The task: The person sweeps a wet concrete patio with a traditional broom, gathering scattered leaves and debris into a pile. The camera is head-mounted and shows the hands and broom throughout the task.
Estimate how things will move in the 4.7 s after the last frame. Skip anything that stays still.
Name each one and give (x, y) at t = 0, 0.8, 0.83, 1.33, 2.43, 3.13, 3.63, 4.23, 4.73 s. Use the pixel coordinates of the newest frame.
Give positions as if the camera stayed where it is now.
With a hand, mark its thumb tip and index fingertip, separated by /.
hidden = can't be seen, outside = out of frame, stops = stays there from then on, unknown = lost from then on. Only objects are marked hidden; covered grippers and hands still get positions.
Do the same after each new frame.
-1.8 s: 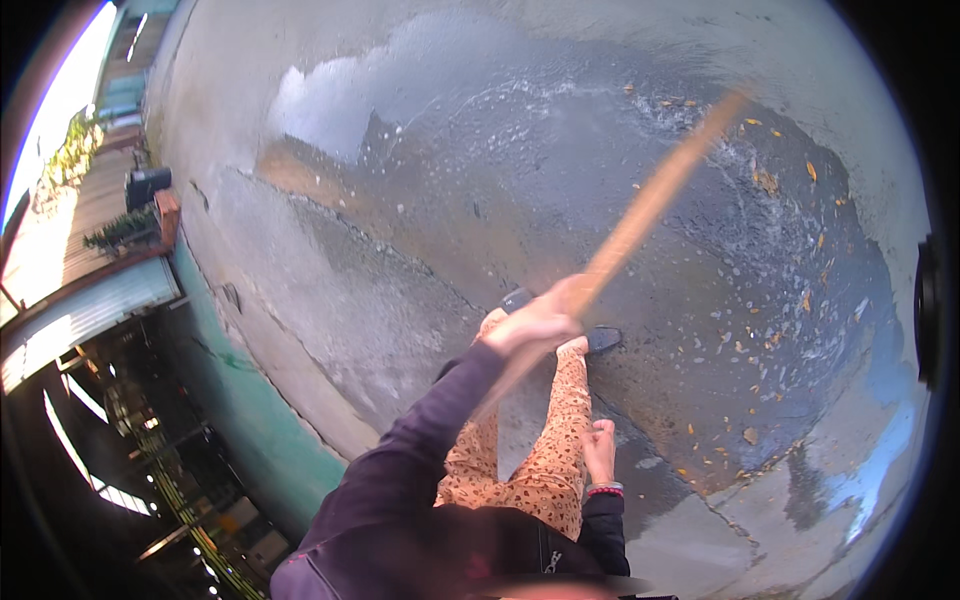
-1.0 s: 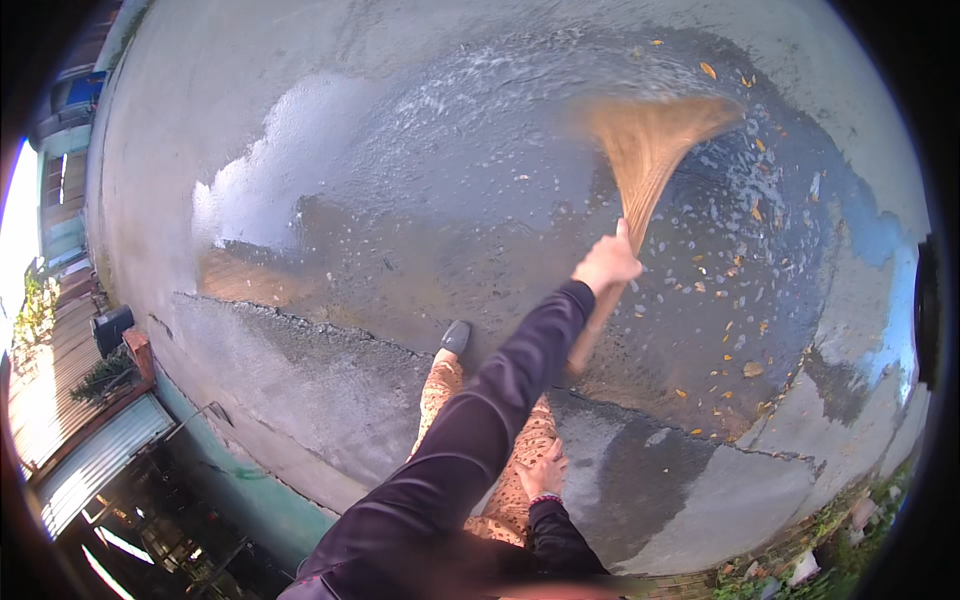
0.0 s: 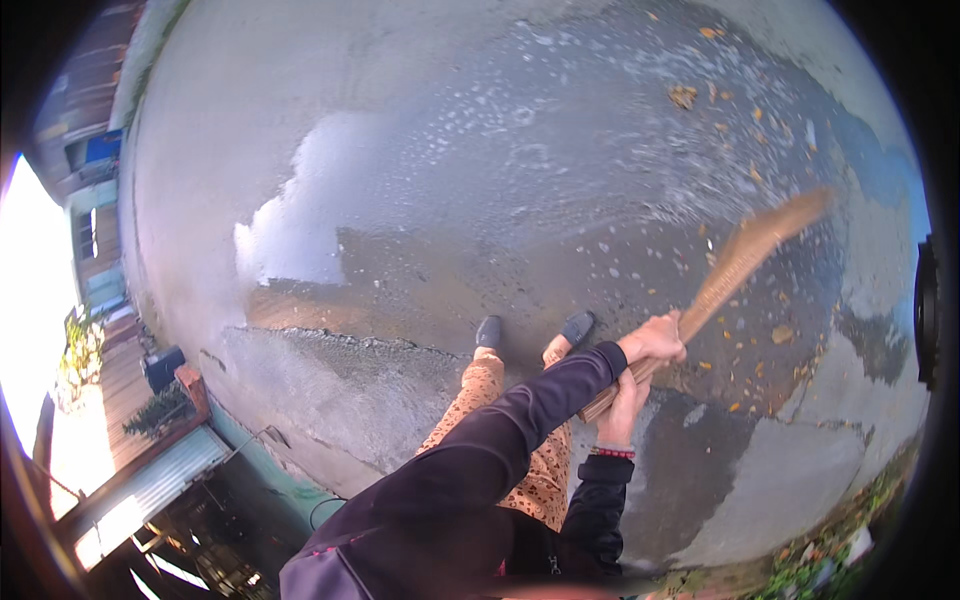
straw broom: (714, 292) (366, 165) (381, 153) (470, 73) (302, 122) (730, 69) outside outside outside
left hand: (679, 357)/(676, 317) (403, 197)/(402, 204) (421, 191)/(416, 195) (452, 155)/(461, 135) (324, 155)/(324, 156) (726, 129)/(713, 132) outside outside outside
right hand: (625, 367)/(640, 349) (389, 204)/(390, 211) (404, 206)/(406, 211) (392, 196)/(396, 193) (296, 180)/(298, 187) (661, 118)/(665, 129) outside outside outside

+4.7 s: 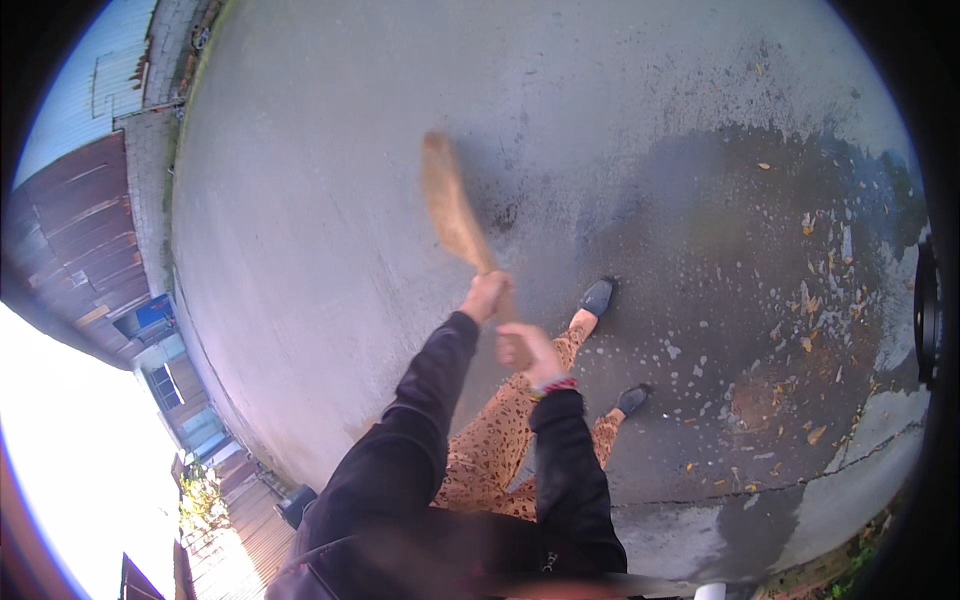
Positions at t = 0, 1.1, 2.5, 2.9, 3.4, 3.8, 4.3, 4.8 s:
straw broom: (474, 247) (766, 197) (763, 33) (883, 191) (798, 6) (912, 246) hidden (872, 333)
left hand: (508, 279)/(504, 280) (749, 291)/(736, 278) (744, 104)/(740, 103) (862, 228)/(855, 217) (774, 38)/(771, 37) (890, 269)/(887, 267) (899, 281)/(898, 277) (885, 258)/(874, 254)
right hand: (502, 331)/(505, 332) (760, 349)/(754, 345) (793, 141)/(788, 145) (862, 208)/(862, 210) (815, 38)/(814, 44) (902, 259)/(900, 260) (911, 265)/(907, 264) unknown

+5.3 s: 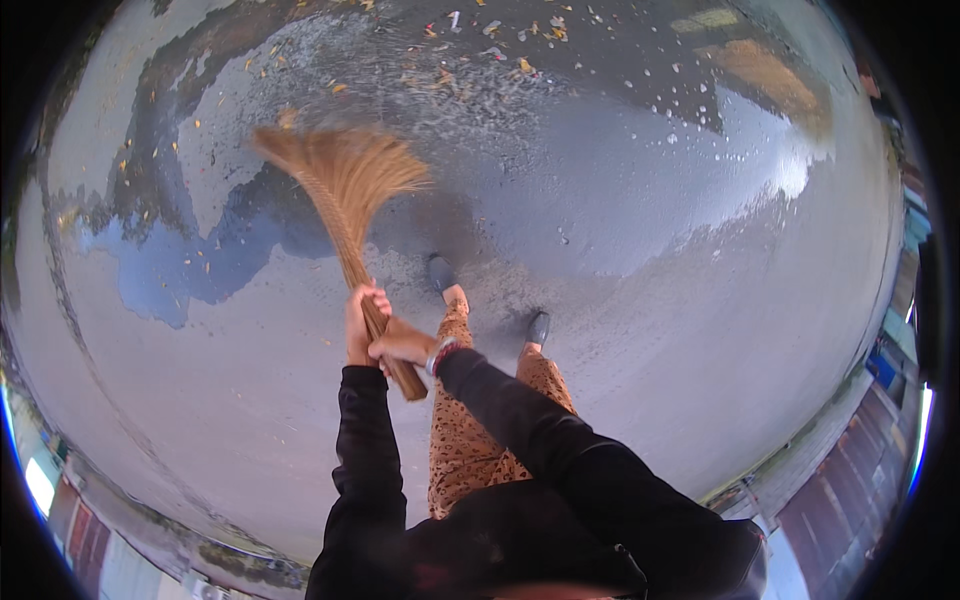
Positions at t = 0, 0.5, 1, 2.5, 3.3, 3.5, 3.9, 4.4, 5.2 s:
straw broom: (346, 240) (573, 351) (539, 262) (607, 155) (717, 153) (637, 97) (631, 33) (755, 151) (555, 5)
left hand: (380, 290)/(382, 283) (558, 421)/(555, 416) (552, 369)/(546, 375) (591, 221)/(589, 228) (715, 203)/(712, 208) (636, 163)/(634, 165) (679, 136)/(676, 143) (555, 122)/(549, 119) (597, 91)/(577, 91)
right hand: (381, 355)/(385, 356) (530, 466)/(530, 468) (552, 444)/(541, 422) (553, 247)/(554, 253) (699, 224)/(694, 228) (630, 190)/(623, 193) (703, 189)/(682, 177) (710, 140)/(709, 144) (645, 127)/(611, 112)

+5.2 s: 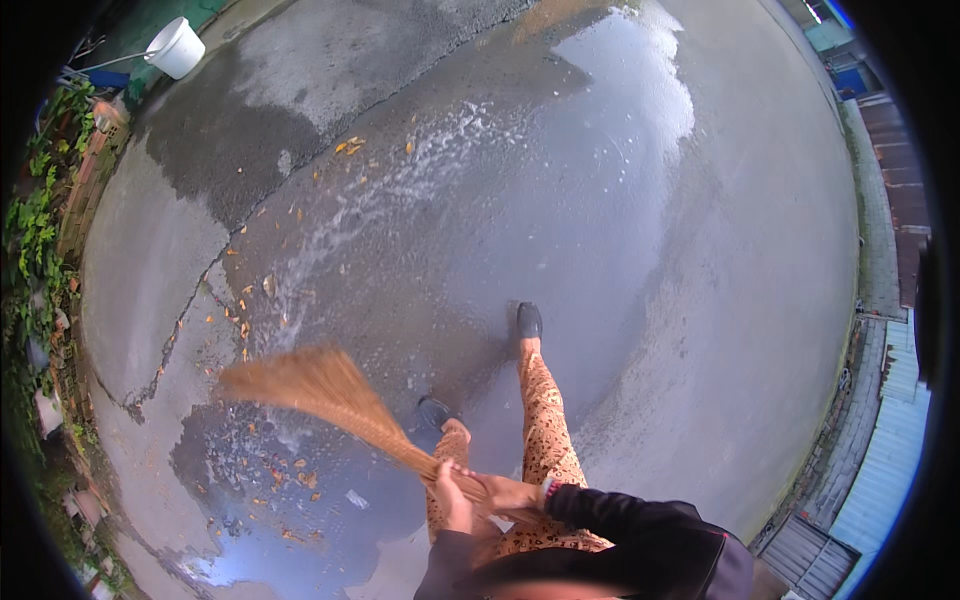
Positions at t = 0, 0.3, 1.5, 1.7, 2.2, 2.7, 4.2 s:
straw broom: (375, 427) (553, 254) (635, 173) (576, 166) (696, 161) (564, 127) (450, 212)
left hand: (451, 459)/(443, 460) (593, 350)/(570, 337) (650, 221)/(641, 221) (636, 216)/(619, 219) (667, 217)/(653, 207) (575, 181)/(558, 207) (498, 224)/(505, 229)
right hand: (483, 507)/(467, 480) (582, 429)/(576, 403) (647, 255)/(642, 252) (668, 254)/(659, 250) (680, 208)/(681, 210) (635, 202)/(624, 200) (517, 282)/(529, 279)

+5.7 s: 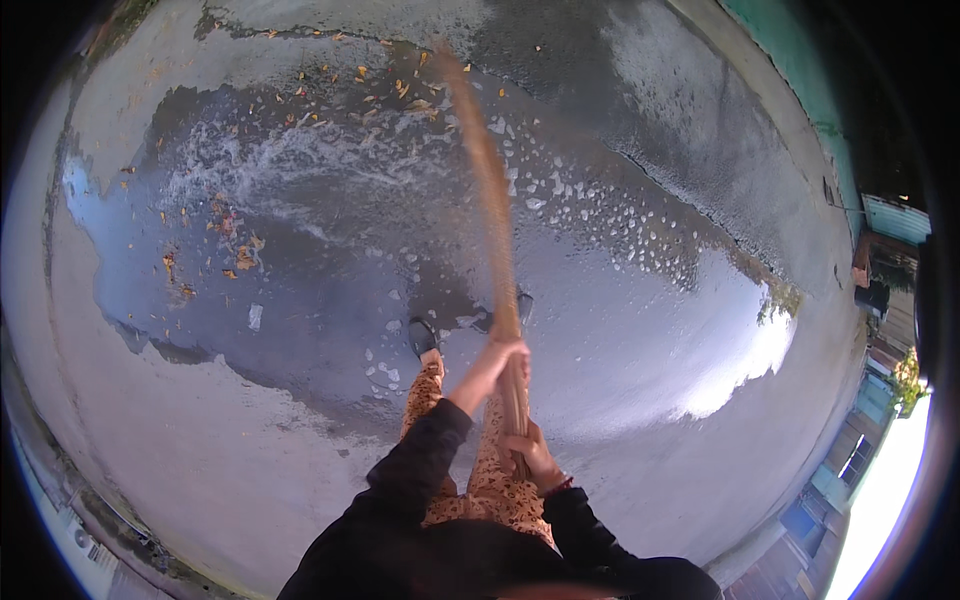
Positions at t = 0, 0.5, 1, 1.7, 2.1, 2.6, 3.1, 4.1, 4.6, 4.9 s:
straw broom: (502, 262) (441, 220) (535, 193) (458, 117) (600, 125) (276, 111) (451, 35) (290, 62) outside outside
left hand: (527, 345)/(518, 336) (445, 273)/(443, 277) (583, 280)/(549, 259) (476, 164)/(466, 164) (610, 189)/(597, 182) (316, 129)/(310, 134) (472, 80)/(470, 76) (326, 75)/(322, 82) outside outside/(461, 0)
right hand: (504, 433)/(508, 433) (422, 344)/(424, 349) (594, 356)/(578, 345) (515, 210)/(521, 217) (577, 230)/(581, 220) (335, 159)/(336, 151) (416, 121)/(417, 127) (301, 105)/(309, 108) (431, 10)/(434, 22) (416, 12)/(417, 20)

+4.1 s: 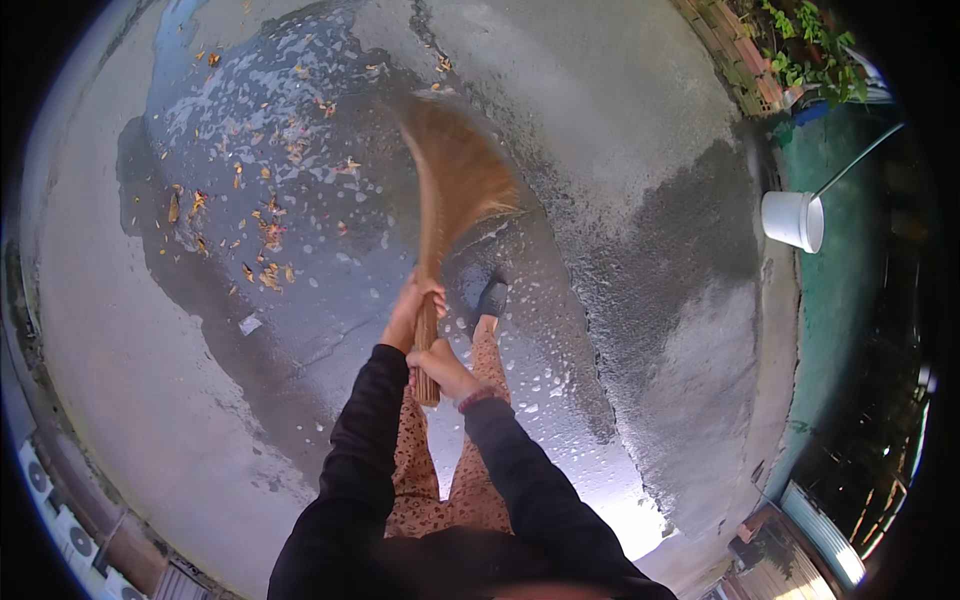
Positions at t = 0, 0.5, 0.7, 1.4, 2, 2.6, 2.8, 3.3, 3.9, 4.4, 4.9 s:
straw broom: (437, 237) (627, 252) (628, 258) (556, 172) (331, 112) (358, 80) (387, 83) (348, 128) (529, 39) (309, 33) outside
left hand: (456, 287)/(448, 263) (617, 344)/(598, 298) (620, 299)/(616, 286) (573, 276)/(534, 233) (349, 152)/(343, 144) (386, 112)/(370, 110) (425, 139)/(389, 123) (345, 184)/(345, 180) (569, 106)/(553, 94) (329, 52)/(317, 57) (618, 22)/(608, 31)
right hand: (418, 361)/(422, 361) (572, 408)/(566, 404) (573, 321)/(566, 325) (546, 363)/(541, 352) (313, 205)/(318, 215) (359, 163)/(365, 167) (402, 196)/(407, 199) (274, 228)/(282, 236) (486, 115)/(494, 124) (310, 65)/(317, 71) (569, 4)/(572, 10)

